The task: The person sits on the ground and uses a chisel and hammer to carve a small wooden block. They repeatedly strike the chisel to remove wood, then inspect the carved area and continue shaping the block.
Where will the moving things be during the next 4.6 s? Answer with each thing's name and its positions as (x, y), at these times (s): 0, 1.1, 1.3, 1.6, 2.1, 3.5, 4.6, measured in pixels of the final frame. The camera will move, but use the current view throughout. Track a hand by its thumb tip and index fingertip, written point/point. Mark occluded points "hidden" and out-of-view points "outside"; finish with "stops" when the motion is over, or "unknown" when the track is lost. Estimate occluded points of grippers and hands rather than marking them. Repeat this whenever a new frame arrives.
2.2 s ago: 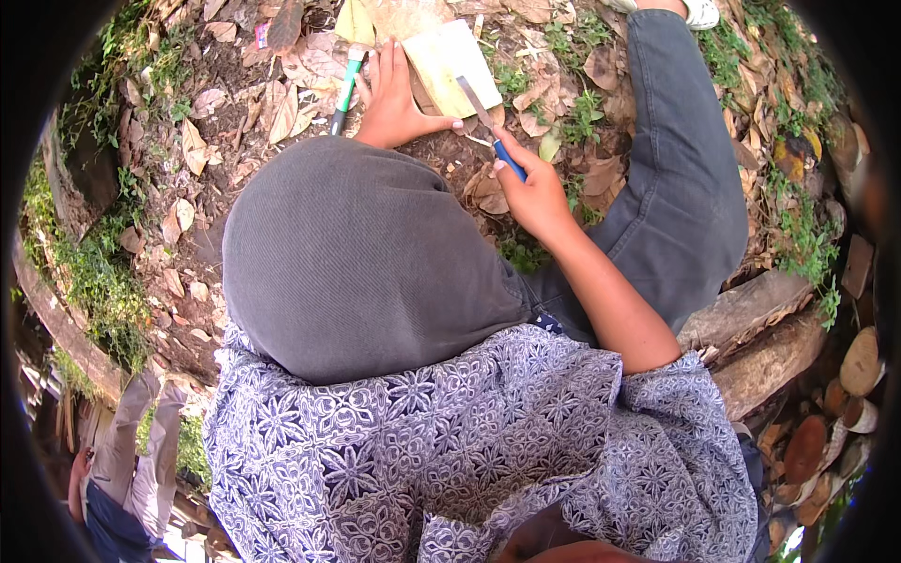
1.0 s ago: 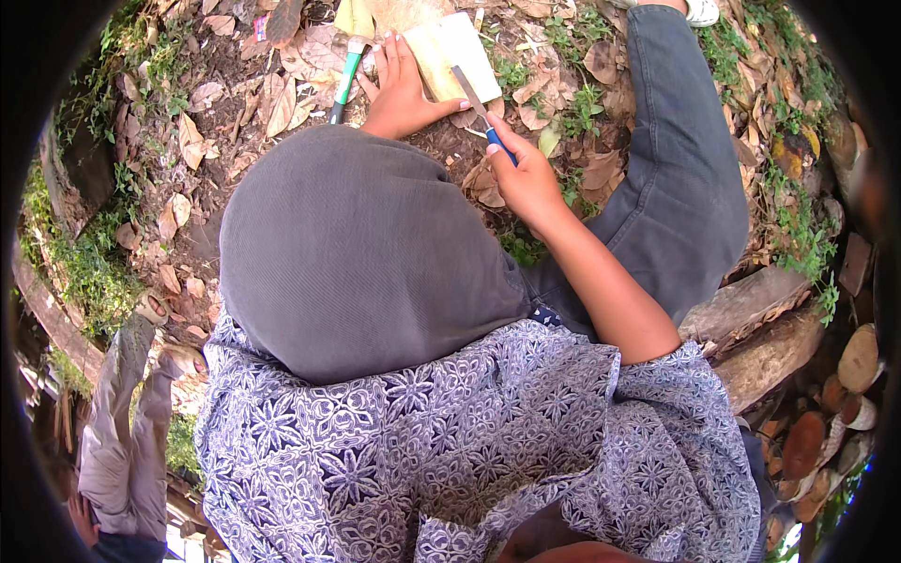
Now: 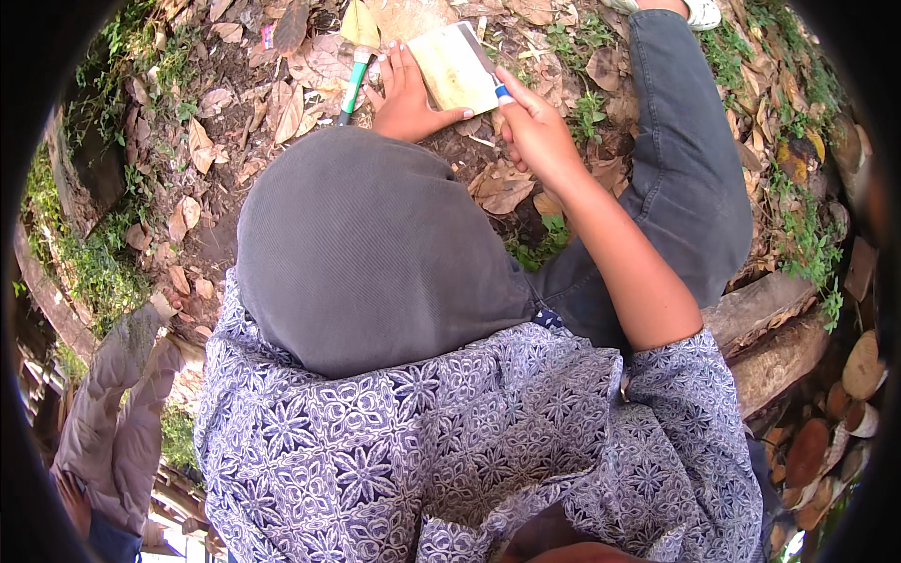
small pale wooden block: (453, 69) (440, 62) (454, 67) (458, 77) (405, 58) (428, 53) (427, 51)
blue-handled chisel: (497, 84) (476, 80) (523, 9) (561, 77) (547, 79) (465, 102) (458, 85)
left hand: (469, 117)/(400, 47) (463, 112)/(398, 47) (462, 104)/(396, 38) (457, 74)/(424, 28) (438, 123)/(430, 139) (447, 92)/(391, 60) (448, 86)/(412, 60)
right hand: (504, 102)/(499, 72) (476, 99)/(478, 73) (519, 12)/outside (558, 101)/(560, 67) (543, 98)/(546, 68) (478, 126)/(464, 96) (464, 105)/(455, 79)

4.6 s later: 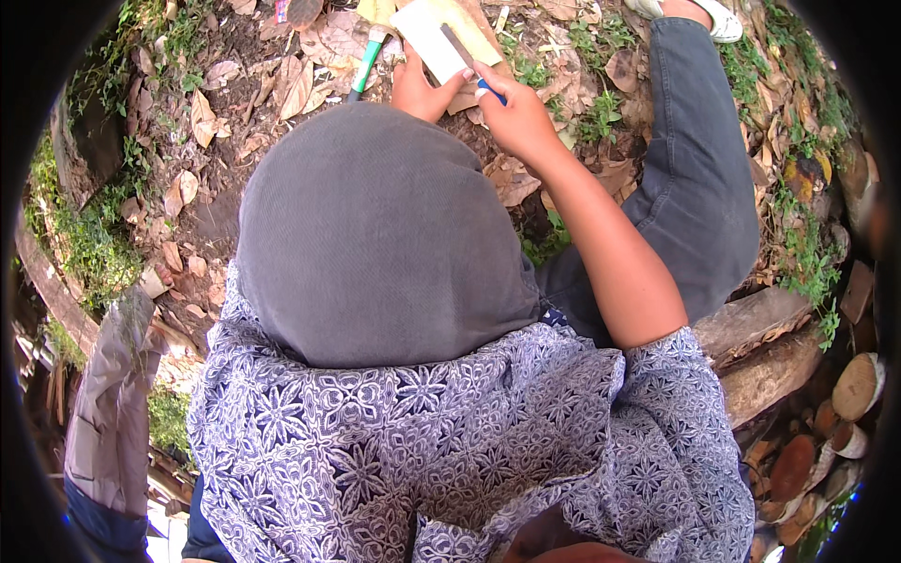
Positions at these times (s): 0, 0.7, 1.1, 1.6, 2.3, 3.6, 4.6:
blue-handled chisel: (476, 73) (475, 73) (479, 71) (446, 30) (503, 94) (496, 83) (488, 82)
right hand: (480, 93)/(473, 67) (481, 83)/(477, 54) (487, 88)/(476, 59) (449, 51)/(445, 27) (516, 116)/(506, 83) (503, 98)/(494, 73) (496, 100)/(487, 75)

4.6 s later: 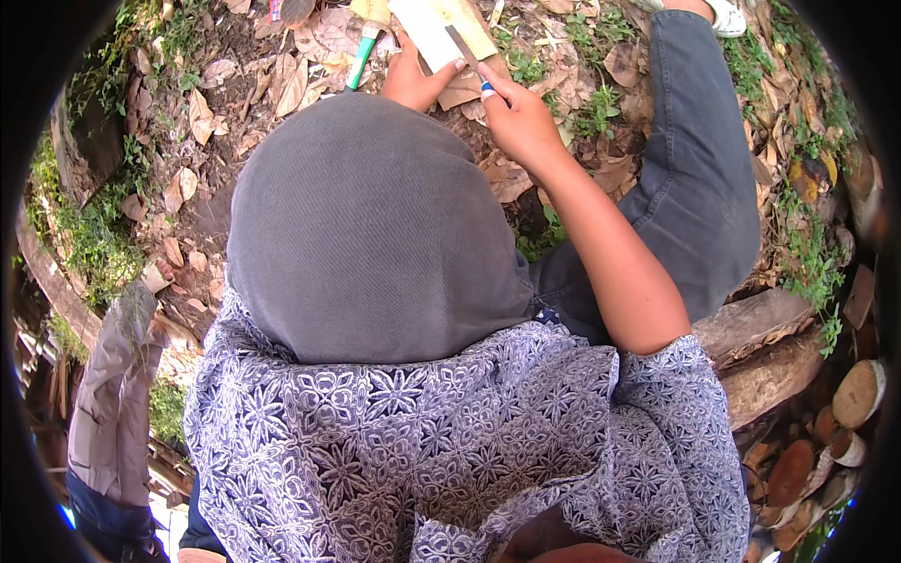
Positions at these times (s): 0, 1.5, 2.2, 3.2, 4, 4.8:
small pale wooden block: (439, 28) (438, 27) (433, 22) outside hidden hidden
blue-handled chisel: (480, 76) (479, 71) (458, 37) (608, 99) (656, 93) (635, 72)
left hand: (464, 64)/(429, 33) (459, 63)/(422, 34) (459, 63)/(428, 35) outside unknown
right hand: (488, 95)/(480, 70) (486, 90)/(476, 65) (465, 52)/(458, 35) (598, 116)/(608, 90) (647, 98)/(623, 84) (639, 89)/(613, 57)

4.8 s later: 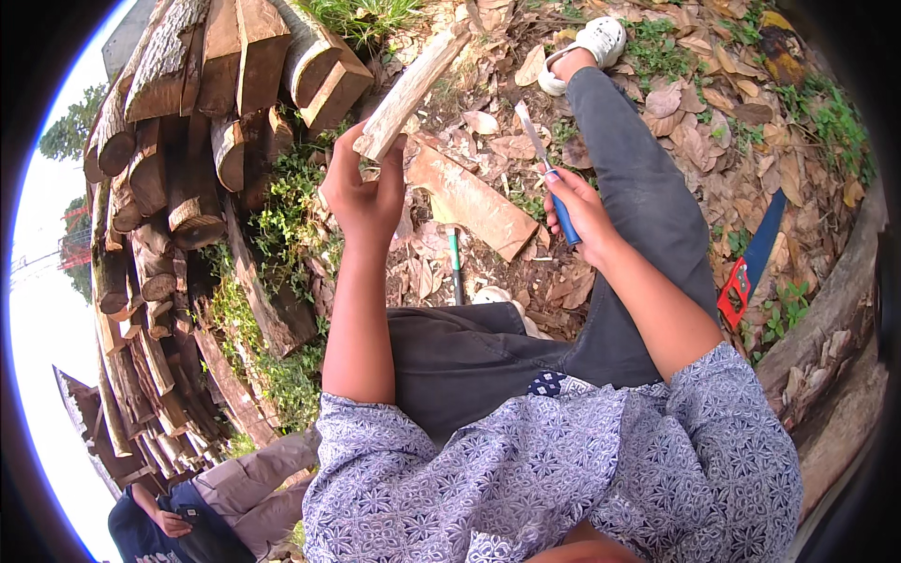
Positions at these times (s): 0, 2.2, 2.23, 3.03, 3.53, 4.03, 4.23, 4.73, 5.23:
small pale wooden block: (412, 90) (483, 217) (483, 217) (489, 212) (449, 216) (446, 220) (450, 215) (471, 215) (493, 216)
blue-handled chisel: (548, 167) (489, 193) (489, 193) (493, 189) (497, 203) (502, 202) (499, 206) (488, 198) (482, 198)
green-handled claw hammer: (456, 262) (456, 262) (456, 262) (456, 262) (456, 262) (456, 262) (450, 254) (539, 282) (580, 203)
left hand: (396, 140)/(374, 123) (469, 221)/(470, 209) (469, 221)/(471, 209) (500, 212)/(493, 201) (503, 208)/(501, 197) (505, 210)/(501, 204) (503, 210)/(500, 202) (496, 208)/(491, 200) (491, 206)/(488, 200)
right hand: (549, 176)/(538, 169) (482, 192)/(481, 175) (481, 192)/(479, 175) (484, 198)/(487, 181) (493, 289)/(498, 284) (435, 291)/(439, 285) (431, 286)/(436, 281) (551, 315)/(533, 277) (584, 234)/(584, 214)

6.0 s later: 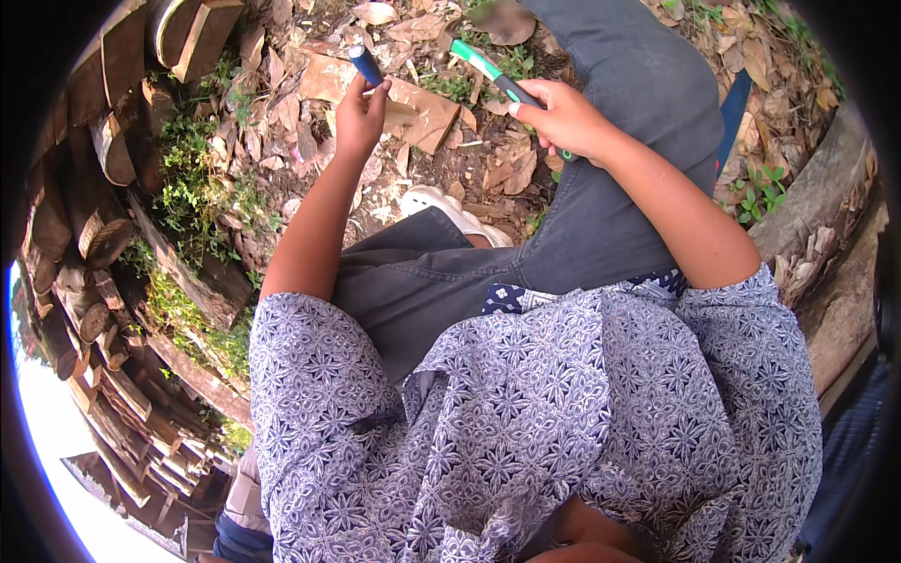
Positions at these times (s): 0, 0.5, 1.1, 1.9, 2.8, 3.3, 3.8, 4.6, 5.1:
blue-handled chisel: (374, 82) (380, 86) (390, 80) (387, 78) (385, 88) (399, 96) (411, 82) stops
green-handled claw hammer: (503, 82) (488, 81) (474, 130) (466, 118) (478, 110) (461, 62) (412, 34) (401, 29) (399, 31)
left hand: (389, 84)/(381, 79) (391, 89)/(382, 84) (401, 83)/(395, 77) (395, 84)/(382, 77) (396, 94)/(382, 87) (406, 102)/(396, 79) (409, 94)/(399, 74) (388, 71)/(388, 79) (408, 86)/(398, 72)
right hand: (511, 109)/(508, 99) (502, 113)/(498, 108) (487, 154)/(489, 157) (473, 140)/(475, 144) (485, 133)/(487, 136) (452, 107)/(470, 91) (409, 81)/(421, 51) (411, 80)/(420, 45) (408, 82)/(414, 43)

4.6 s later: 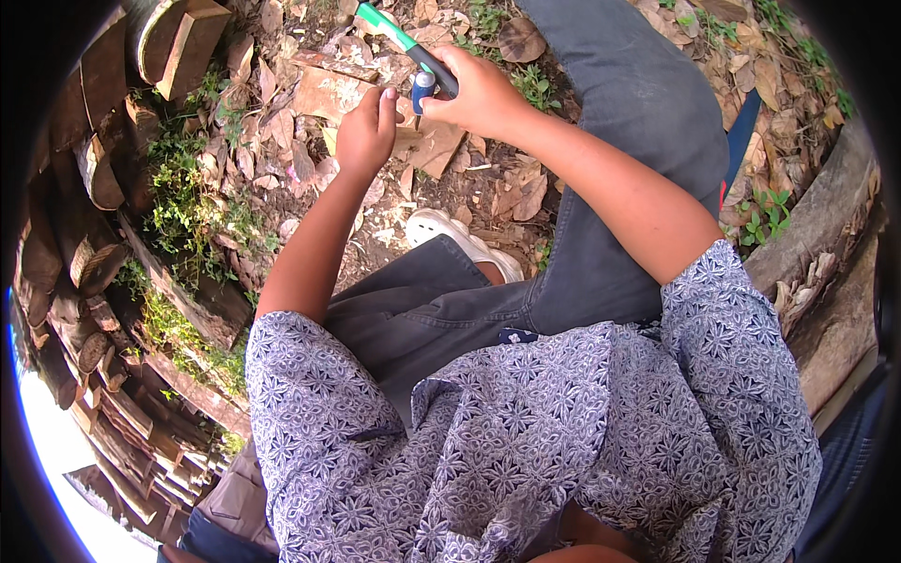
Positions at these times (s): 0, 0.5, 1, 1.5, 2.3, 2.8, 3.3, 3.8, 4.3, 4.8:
blue-handled chisel: (421, 101) (417, 102) (400, 112) (402, 112) (395, 111) (401, 110) stops
green-handled claw hammer: (411, 49) (408, 51) (403, 68) (471, 77) (500, 77) (496, 80) (496, 81) (501, 111) (483, 127) (484, 135)
left hand: (392, 91)/(391, 98) (415, 110)/(404, 93) (411, 120)/(403, 113) (413, 120)/(403, 116) (409, 117)/(394, 111) (413, 118)/(398, 111) stops
right hand: (421, 106)/(429, 65) (417, 107)/(422, 61) (417, 111)/(420, 85) (484, 114)/(480, 90) (511, 115)/(506, 86) (511, 117)/(506, 106) (511, 116)/(506, 110) (508, 134)/(505, 117) (493, 154)/(465, 102) (490, 164)/(468, 114)

